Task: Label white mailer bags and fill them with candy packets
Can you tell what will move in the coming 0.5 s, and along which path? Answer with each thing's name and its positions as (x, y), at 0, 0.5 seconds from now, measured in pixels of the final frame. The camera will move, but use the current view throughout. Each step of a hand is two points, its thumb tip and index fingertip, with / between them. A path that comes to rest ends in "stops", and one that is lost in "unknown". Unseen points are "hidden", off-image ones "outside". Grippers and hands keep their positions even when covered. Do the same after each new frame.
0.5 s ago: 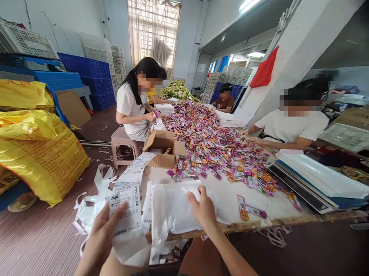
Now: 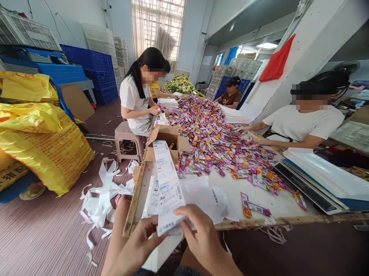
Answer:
strip of shipping labels: (167, 181) (128, 191)
printed shipping label: (171, 209) (234, 241)
left hand: (166, 226)/(166, 219) (131, 195)/(136, 188)
right hand: (178, 222)/(170, 215) (207, 190)/(206, 190)

